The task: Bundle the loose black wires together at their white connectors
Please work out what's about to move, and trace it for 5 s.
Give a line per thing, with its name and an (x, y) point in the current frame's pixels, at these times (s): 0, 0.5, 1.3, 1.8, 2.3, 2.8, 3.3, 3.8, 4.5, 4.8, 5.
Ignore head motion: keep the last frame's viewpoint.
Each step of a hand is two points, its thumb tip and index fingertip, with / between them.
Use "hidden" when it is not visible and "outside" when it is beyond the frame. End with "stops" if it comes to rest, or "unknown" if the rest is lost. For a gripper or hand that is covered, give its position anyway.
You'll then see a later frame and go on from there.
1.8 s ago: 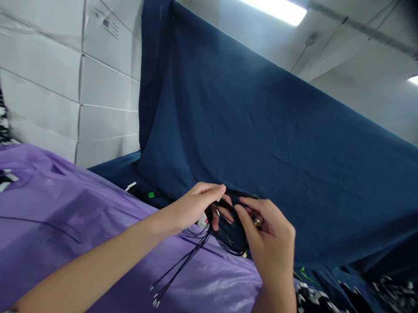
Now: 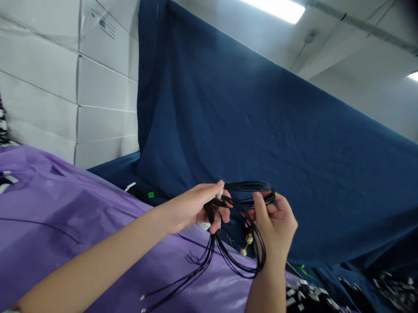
black wire bundle with white connectors: (235, 209) (230, 198) (222, 195) (215, 186) (218, 191) (221, 198) (221, 201) (227, 200) (233, 199) (230, 196) (225, 206)
left hand: (226, 180)/(230, 202) (219, 172)/(223, 188) (219, 172)/(223, 187) (211, 163)/(216, 180) (214, 167)/(220, 184) (217, 172)/(226, 194) (216, 174)/(226, 195) (216, 185)/(211, 209) (220, 190)/(231, 201) (217, 178)/(217, 200) (223, 182)/(221, 203)
right hand: (255, 191)/(262, 194) (234, 199)/(241, 206) (219, 201)/(216, 198) (296, 202)/(294, 193) (271, 204)/(269, 205) (244, 206)/(239, 218) (240, 209)/(236, 227) (240, 214)/(241, 232) (245, 212)/(246, 227) (243, 201)/(237, 210) (235, 200)/(230, 197)

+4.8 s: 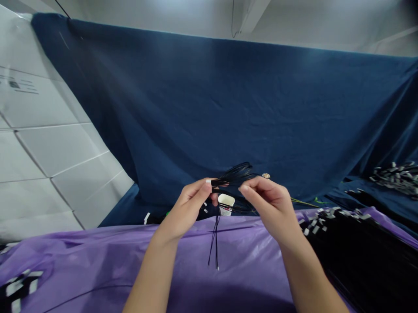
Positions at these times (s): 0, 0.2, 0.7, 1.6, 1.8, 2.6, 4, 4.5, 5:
black wire bundle with white connectors: (230, 190) (231, 199) (232, 201) (233, 194) (229, 189) (231, 194) (226, 189) (229, 196) (232, 198)
left hand: (213, 181)/(222, 197) (219, 181)/(226, 197) (225, 184)/(231, 203) (213, 174)/(229, 185) (206, 170)/(222, 180) (207, 178)/(226, 188) (206, 171)/(216, 182) (211, 173)/(226, 186) (214, 176)/(232, 189)
right hand: (242, 188)/(241, 197) (236, 190)/(231, 190) (235, 193)/(230, 194) (229, 190)/(239, 200) (225, 193)/(236, 207) (219, 201)/(213, 201) (293, 174)/(280, 175) (262, 195)/(257, 190) (251, 189)/(248, 195)

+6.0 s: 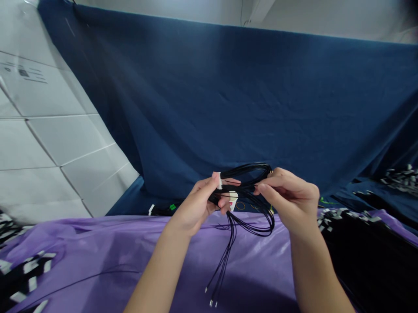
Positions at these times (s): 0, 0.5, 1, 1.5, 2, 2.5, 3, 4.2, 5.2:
black wire bundle with white connectors: (239, 193) (240, 195) (240, 197) (239, 191) (232, 182) (236, 185) (231, 182) (233, 182) (239, 191)
left hand: (222, 171)/(241, 184) (227, 175)/(243, 188) (233, 180)/(237, 201) (225, 171)/(238, 184) (212, 162)/(227, 170) (215, 164)/(231, 174) (207, 162)/(224, 170) (212, 163)/(225, 174) (221, 167)/(239, 181)
right hand: (259, 185)/(256, 192) (253, 184)/(249, 184) (240, 189)/(235, 190) (247, 185)/(248, 176) (239, 190)/(242, 193) (232, 190)/(233, 198) (230, 193)/(226, 193) (289, 162)/(283, 166) (258, 182)/(256, 189)

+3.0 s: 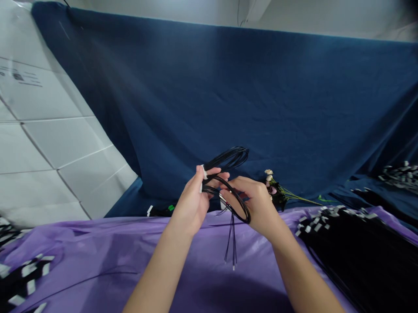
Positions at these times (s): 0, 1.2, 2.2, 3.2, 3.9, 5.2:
black wire bundle with white connectors: (226, 183) (228, 182) (233, 191) (235, 193) (234, 196) (236, 187)
left hand: (201, 162)/(218, 170) (206, 164)/(220, 174) (215, 167)/(233, 181) (222, 175)/(235, 191) (224, 177)/(235, 196) (212, 169)/(234, 182)
right hand: (225, 193)/(221, 193) (282, 161)/(277, 165) (252, 182)/(249, 189) (244, 187)/(243, 189) (234, 188)/(231, 190) (229, 184)/(231, 182)

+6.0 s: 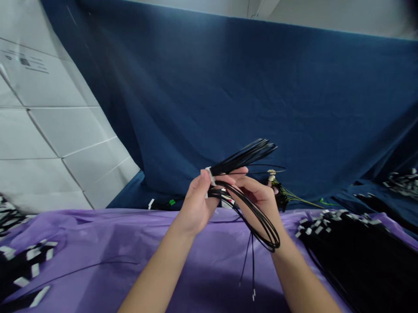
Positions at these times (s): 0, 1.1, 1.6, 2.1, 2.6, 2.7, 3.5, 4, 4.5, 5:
left hand: (207, 165)/(229, 186) (208, 174)/(233, 197) (210, 170)/(241, 189) (218, 164)/(237, 179) (220, 165)/(238, 180) (222, 166)/(241, 181) (223, 166)/(242, 182) (225, 166)/(243, 180) stops
right hand: (227, 189)/(221, 188) (226, 196)/(219, 193) (299, 186)/(293, 192) (301, 165)/(288, 163) (286, 179)/(287, 180) (271, 179)/(274, 185) (264, 181)/(269, 188) (261, 178)/(264, 185) (258, 175)/(258, 180) (257, 180)/(257, 185)

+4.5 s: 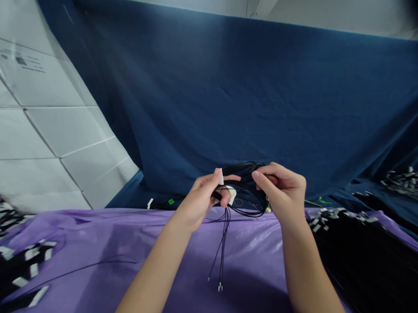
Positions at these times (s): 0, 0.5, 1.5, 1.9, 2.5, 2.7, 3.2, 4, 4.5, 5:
black wire bundle with white connectors: (240, 187) (238, 186) (241, 194) (235, 187) (230, 184) (229, 180) (222, 176) (230, 179) (232, 181) (234, 180)
left hand: (223, 167)/(241, 178) (223, 166)/(238, 177) (228, 175)/(246, 192) (218, 166)/(234, 182) (211, 161)/(228, 173) (207, 159)/(224, 172) (196, 155)/(211, 169) (207, 158)/(223, 174) (211, 161)/(228, 174) (206, 164)/(225, 171)
right hand: (255, 174)/(254, 179) (254, 178)/(254, 184) (242, 185)/(242, 187) (243, 182)/(247, 170) (225, 193)/(230, 202) (224, 191)/(224, 198) (222, 189)/(215, 186) (227, 187)/(224, 189) (244, 181)/(240, 176) (234, 190)/(222, 171)

